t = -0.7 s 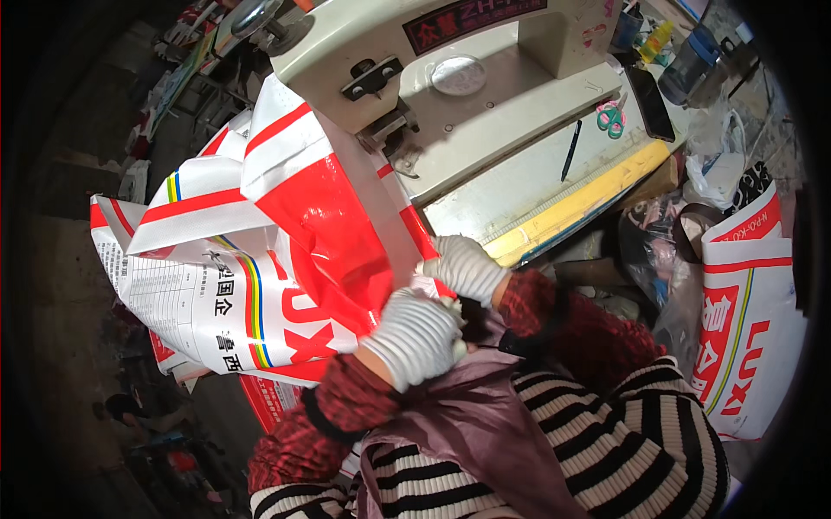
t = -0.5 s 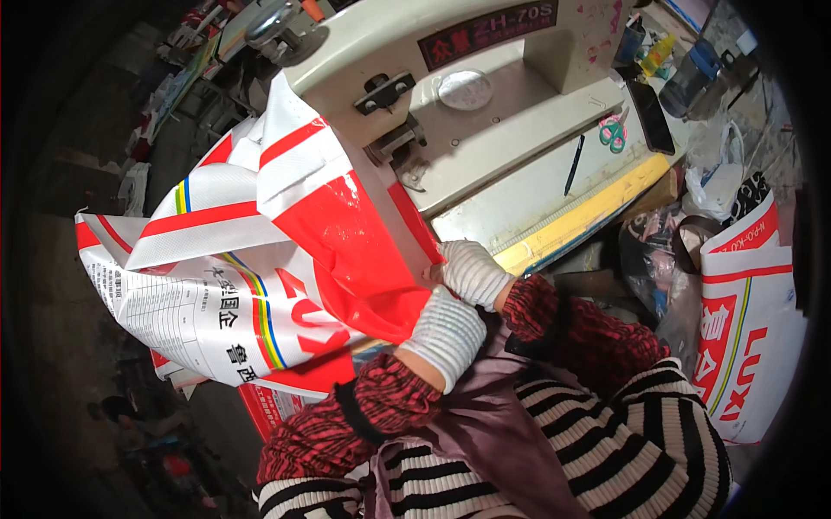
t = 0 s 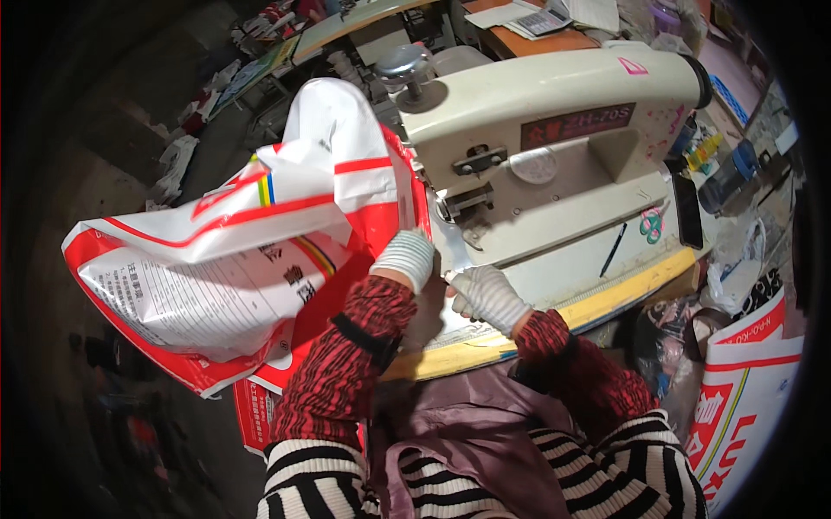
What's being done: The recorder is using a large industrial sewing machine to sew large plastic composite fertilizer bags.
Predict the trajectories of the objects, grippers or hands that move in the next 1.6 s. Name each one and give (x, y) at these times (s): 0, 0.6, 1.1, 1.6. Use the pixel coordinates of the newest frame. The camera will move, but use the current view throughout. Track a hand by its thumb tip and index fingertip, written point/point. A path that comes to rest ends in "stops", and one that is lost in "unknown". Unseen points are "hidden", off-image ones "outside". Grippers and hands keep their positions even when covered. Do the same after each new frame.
red and white plastic fertilizer bag: (260, 247) (281, 292) (224, 301) (277, 385)
left hand: (426, 263)/(424, 259) (226, 345)/(224, 314) (139, 406)/(121, 385) (228, 448)/(234, 446)
right hand: (447, 273)/(452, 295) (465, 221)/(462, 222) (482, 298)/(475, 285) (421, 326)/(430, 326)

